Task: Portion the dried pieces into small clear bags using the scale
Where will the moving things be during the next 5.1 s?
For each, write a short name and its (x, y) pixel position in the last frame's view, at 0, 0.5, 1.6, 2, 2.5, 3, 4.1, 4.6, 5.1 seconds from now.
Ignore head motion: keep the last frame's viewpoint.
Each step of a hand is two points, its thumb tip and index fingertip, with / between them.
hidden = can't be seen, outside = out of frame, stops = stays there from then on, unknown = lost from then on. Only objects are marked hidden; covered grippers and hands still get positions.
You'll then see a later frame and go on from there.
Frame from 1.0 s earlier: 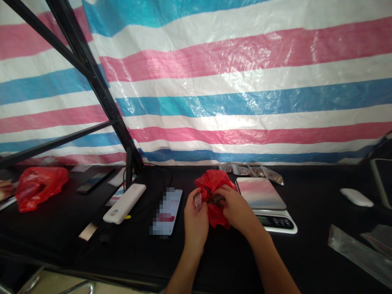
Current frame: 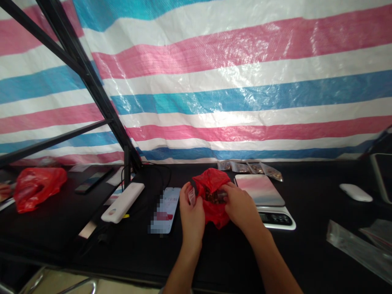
small clear zip bag: (192, 197) (197, 197) (193, 196) (197, 198) (200, 200) (191, 200) (191, 202) (196, 215) (197, 200)
small clear scoop cup: (221, 196) (217, 195) (216, 186) (212, 187) (204, 195) (217, 185) (214, 198) (218, 196) (211, 190)
left hand: (199, 196)/(190, 182) (205, 198)/(201, 185) (201, 192)/(193, 187) (206, 192)/(203, 195) (205, 196)/(204, 193) (195, 192)/(193, 197) (200, 205)/(193, 198) (201, 199)/(196, 194) (199, 196)/(201, 193)
right hand: (230, 200)/(218, 194) (225, 199)/(216, 193) (221, 189)/(215, 180) (216, 191)/(210, 181) (214, 195)/(196, 193) (224, 187)/(210, 182) (222, 204)/(208, 194) (224, 202)/(211, 191) (220, 193)/(211, 182)

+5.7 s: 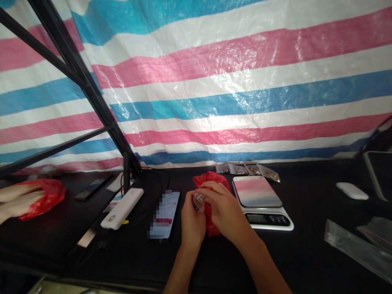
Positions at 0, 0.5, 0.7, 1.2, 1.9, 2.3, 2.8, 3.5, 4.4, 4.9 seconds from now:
small clear zip bag: (198, 203) (191, 203) (192, 205) (189, 202) (199, 205) (200, 210) (190, 206) (193, 205) stops
small clear scoop cup: (200, 198) (213, 193) (214, 198) (208, 198) (215, 199) (216, 202) (211, 198) (211, 192) (199, 198) (199, 197)
left hand: (203, 198)/(203, 195) (197, 196)/(195, 202) (201, 198)/(198, 202) (198, 197)/(195, 195) (203, 207)/(202, 203) (206, 209)/(202, 208) (199, 210)/(193, 203) (200, 201)/(199, 201) (202, 200)/(202, 199) (202, 201)/(201, 198)
right hand: (213, 199)/(194, 191) (221, 196)/(206, 188) (222, 202)/(209, 193) (216, 202)/(202, 195) (225, 205)/(211, 194) (228, 209)/(213, 202) (220, 204)/(205, 196) (219, 195)/(210, 185) (211, 198)/(192, 192) (209, 198)/(193, 191)

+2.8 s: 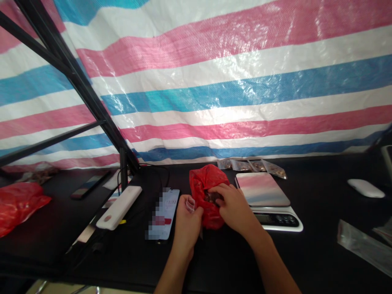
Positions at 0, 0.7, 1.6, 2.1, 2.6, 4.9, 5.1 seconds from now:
small clear zip bag: (190, 205) (193, 205) (196, 204) (195, 203) (195, 202) (185, 203) (202, 195)
small clear scoop cup: (213, 197) (213, 190) (200, 197) (200, 196) (202, 194) hidden hidden
left hand: (200, 209)/(194, 202) (201, 200)/(200, 200) (203, 199)/(203, 198) (202, 200)/(202, 197) (202, 198)/(201, 198) (193, 203)/(181, 189) (209, 197)/(190, 179)
right hand: (222, 203)/(207, 194) (221, 194)/(211, 183) (212, 198)/(193, 191) (211, 197)/(193, 190) (210, 195)/(195, 187) (196, 208)/(188, 207) (215, 191)/(211, 192)

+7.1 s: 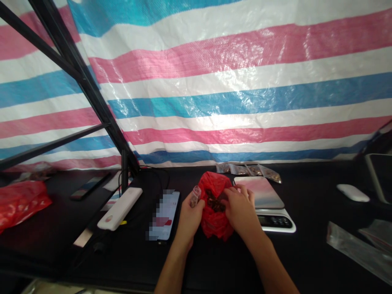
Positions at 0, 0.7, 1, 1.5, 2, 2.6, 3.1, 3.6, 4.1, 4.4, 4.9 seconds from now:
small clear zip bag: (195, 197) (193, 197) (199, 201) (201, 204) (197, 203) (196, 203) (200, 205) (188, 201) (211, 193) (249, 190) (254, 191)
small clear scoop cup: (222, 201) (215, 198) (214, 192) (203, 198) (222, 203) (214, 195) (203, 199) (213, 201) (218, 201) stops
left hand: (206, 201)/(208, 192) (205, 198)/(202, 194) (206, 198)/(204, 200) (206, 201)/(205, 202) (202, 203)/(200, 206) (202, 200)/(200, 205) (205, 201)/(203, 203) (193, 196)/(189, 196) (213, 200)/(202, 183) (205, 205)/(205, 192) (205, 204)/(211, 196)
right hand: (228, 200)/(221, 196) (220, 198)/(213, 194) (220, 196)/(211, 185) (214, 197)/(195, 190) (232, 205)/(215, 201) (220, 199)/(213, 189) (213, 200)/(196, 196) (215, 197)/(208, 188) (225, 187)/(221, 188) (260, 183)/(257, 183) (278, 185)/(275, 182)

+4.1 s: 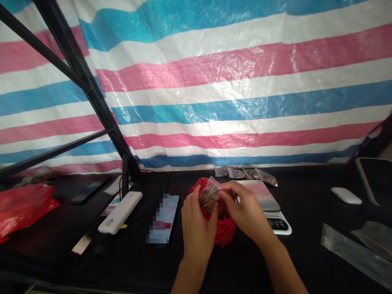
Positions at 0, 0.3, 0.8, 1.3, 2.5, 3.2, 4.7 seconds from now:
small clear zip bag: (209, 196) (247, 193) (252, 194) (252, 194) (227, 208) (221, 212) (258, 198)
left hand: (212, 203)/(201, 186) (204, 208)/(204, 195) (204, 206)/(209, 199) (216, 210)/(227, 212) (225, 206)/(224, 204) (216, 210)/(219, 206) (239, 227)/(255, 228)
right hand: (222, 190)/(219, 191) (256, 187)/(254, 186) (274, 188)/(271, 185) (274, 188)/(271, 188) (227, 191)/(223, 188) (216, 197)/(211, 196) (280, 187)/(271, 182)

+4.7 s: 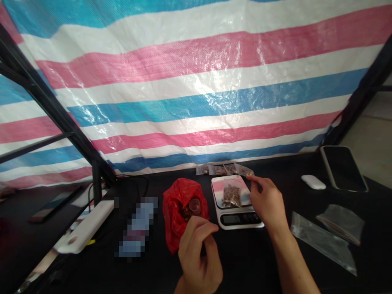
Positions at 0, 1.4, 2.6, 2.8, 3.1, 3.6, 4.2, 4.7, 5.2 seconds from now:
small clear zip bag: (235, 194) (203, 206) (199, 204) (201, 202) (201, 203) (199, 202) (208, 198) (225, 194) (225, 194)
left hand: (206, 231)/(219, 231) (205, 210)/(211, 203) (204, 210)/(200, 201) (202, 213)/(197, 204) (205, 216)/(200, 204) (204, 214)/(200, 202) (205, 218)/(192, 195) (207, 222)/(203, 199) (204, 221)/(199, 203)
right hand: (254, 182)/(246, 177) (200, 190)/(196, 186) (198, 189)/(196, 187) (198, 187)/(198, 186) (196, 190)/(195, 189) (194, 190)/(192, 189) (213, 186)/(218, 178) (244, 182)/(243, 178) (255, 182)/(250, 176)

